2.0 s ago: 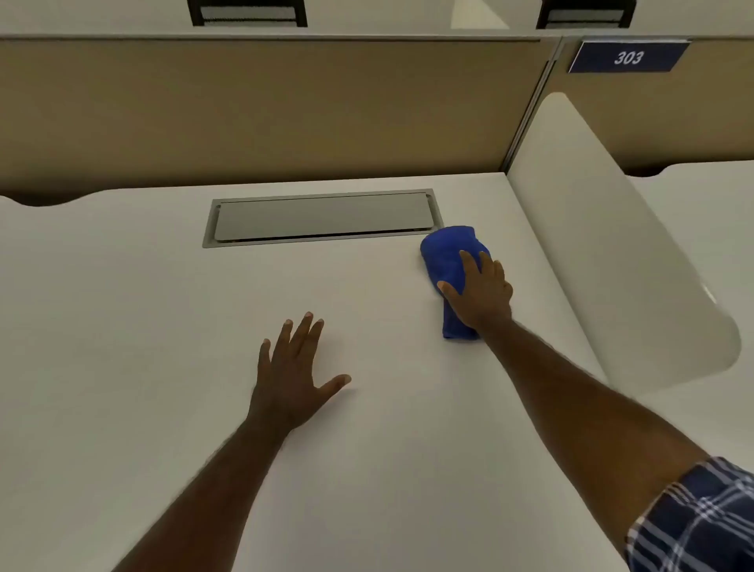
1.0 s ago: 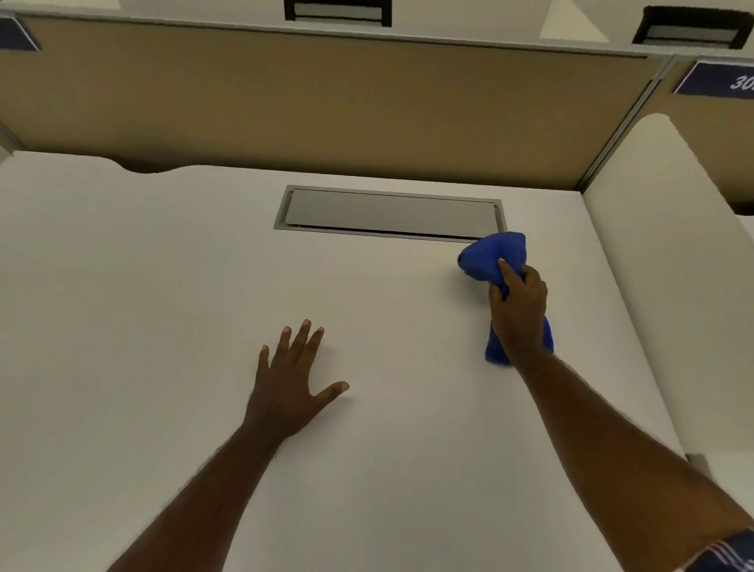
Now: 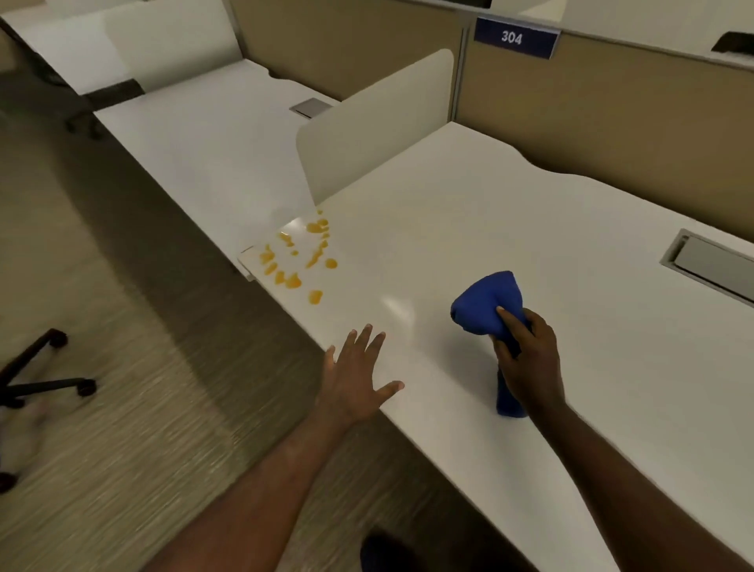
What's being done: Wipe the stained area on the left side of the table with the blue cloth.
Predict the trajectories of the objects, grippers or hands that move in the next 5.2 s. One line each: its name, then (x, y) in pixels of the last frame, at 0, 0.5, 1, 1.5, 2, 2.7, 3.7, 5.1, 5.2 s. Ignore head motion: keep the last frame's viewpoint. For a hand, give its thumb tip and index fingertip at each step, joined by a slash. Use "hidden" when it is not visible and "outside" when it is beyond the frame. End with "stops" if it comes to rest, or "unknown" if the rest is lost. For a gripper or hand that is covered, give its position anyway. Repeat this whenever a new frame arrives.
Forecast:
blue cloth: (498, 329) (379, 312) (353, 309) (356, 298) (345, 296) (376, 293) (355, 258) (342, 228) (336, 232)
left hand: (400, 379)/(379, 330) (333, 354)/(306, 315) (320, 337)/(285, 305) (320, 336)/(282, 308) (315, 337)/(279, 304) (316, 330)/(278, 300) (316, 330)/(274, 301) (319, 335)/(280, 301) (319, 335)/(279, 301)
right hand: (498, 342)/(502, 312) (371, 315)/(371, 290) (323, 317)/(324, 280) (320, 294)/(320, 270) (309, 290)/(310, 267) (347, 280)/(348, 257) (324, 250)/(327, 231) (312, 224)/(312, 207) (305, 228)/(304, 211)

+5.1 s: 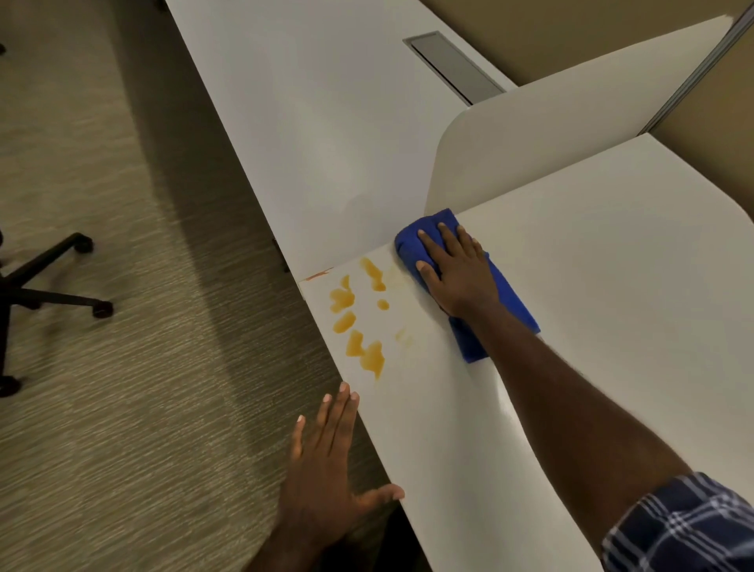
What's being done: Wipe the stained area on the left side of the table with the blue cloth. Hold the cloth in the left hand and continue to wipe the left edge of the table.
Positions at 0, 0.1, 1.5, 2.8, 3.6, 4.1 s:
blue cloth: (463, 283) (453, 287) (434, 394) (394, 411) (380, 418) (374, 415)
left hand: (405, 489)/(352, 393) (404, 488)/(352, 392) (404, 493)/(347, 396) (426, 404)/(393, 358) (389, 398)/(351, 360) (371, 391)/(329, 361)
right hand: (421, 264)/(425, 233) (410, 269)/(413, 237) (383, 376)/(385, 329) (461, 381)/(462, 344) (456, 381)/(455, 346) (456, 380)/(455, 345)

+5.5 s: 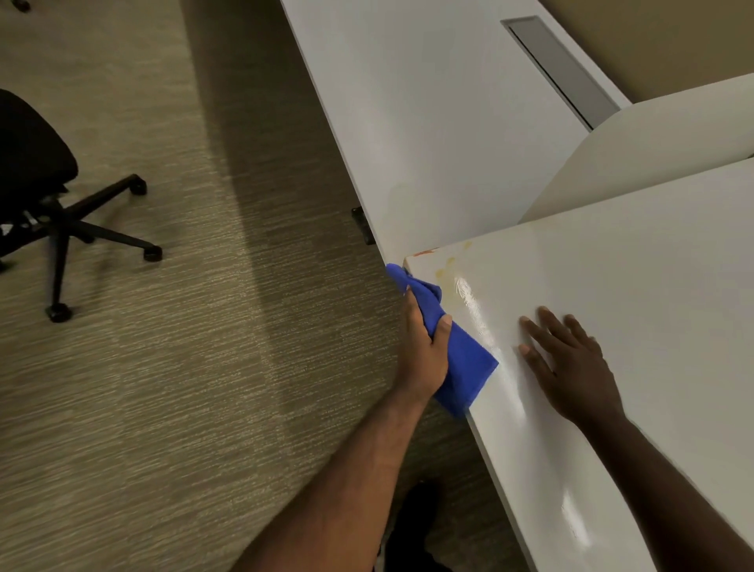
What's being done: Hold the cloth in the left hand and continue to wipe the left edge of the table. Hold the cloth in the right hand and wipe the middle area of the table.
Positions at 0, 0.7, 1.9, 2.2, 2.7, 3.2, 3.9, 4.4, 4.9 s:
blue cloth: (448, 343) (451, 352) (442, 330) (432, 300) (425, 296) (450, 306) (536, 370) (522, 378) (525, 352)
left hand: (450, 313)/(421, 285) (448, 315)/(419, 287) (437, 292)/(412, 268) (422, 264)/(423, 252) (438, 257)/(432, 242) (481, 308)/(480, 275) (562, 363)/(551, 305) (420, 342)/(410, 298) (426, 330)/(407, 286)
right hand: (529, 347)/(528, 319) (533, 342)/(527, 317) (531, 344)/(528, 316) (531, 342)/(527, 315) (531, 344)/(526, 317) (538, 344)/(529, 318) (590, 331)/(583, 307) (502, 345)/(510, 308) (512, 319)/(520, 285)

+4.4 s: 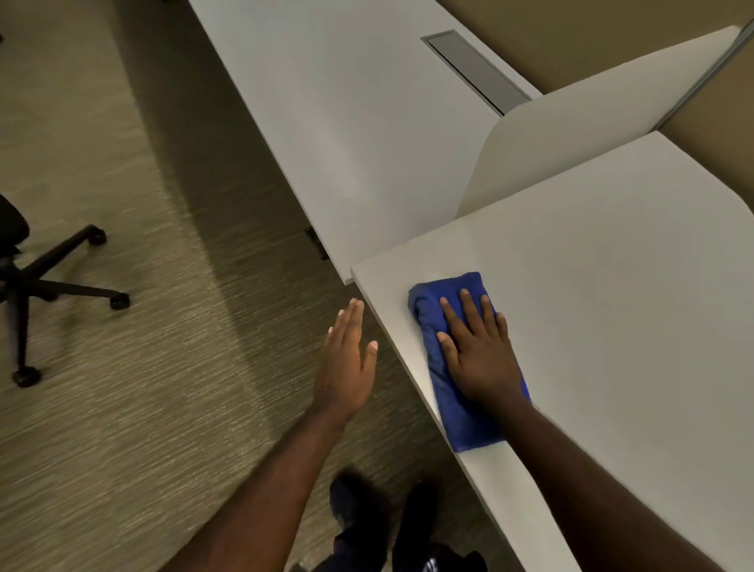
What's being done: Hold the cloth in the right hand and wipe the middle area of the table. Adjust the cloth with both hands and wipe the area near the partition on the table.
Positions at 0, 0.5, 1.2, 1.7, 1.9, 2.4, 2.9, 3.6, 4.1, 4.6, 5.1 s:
blue cloth: (467, 359) (468, 335) (442, 289) (421, 284) (412, 311) (438, 376) (431, 437) outside outside outside outside
left hand: (371, 341)/(357, 302) (376, 329)/(353, 292) (388, 333)/(357, 291) (381, 331)/(352, 295) (356, 329)/(335, 296) (370, 344)/(348, 306) (364, 360)/(351, 316) outside outside outside outside
right hand: (445, 332)/(449, 298) (452, 307)/(456, 275) (418, 268)/(421, 239) (395, 266)/(397, 237) (382, 298)/(382, 264) (397, 378)/(399, 325) (419, 448)/(391, 405) outside outside outside outside

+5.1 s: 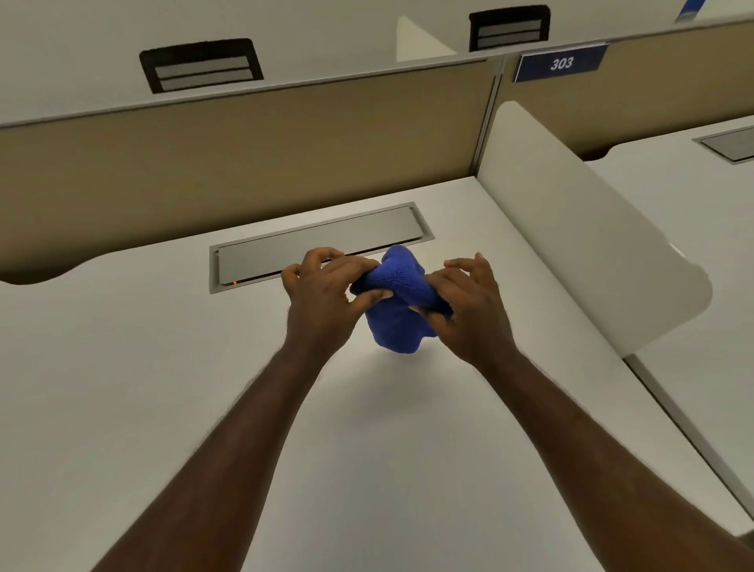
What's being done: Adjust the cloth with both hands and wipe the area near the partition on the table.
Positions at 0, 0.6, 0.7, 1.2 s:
blue cloth: (399, 300) (473, 272) (482, 267) (475, 269)
left hand: (386, 282)/(377, 263) (460, 241)/(448, 231) (465, 239)/(453, 231) (453, 236)/(442, 224)
right hand: (423, 301)/(431, 282) (488, 254)/(495, 242) (493, 250)/(499, 239) (484, 248)/(486, 224)

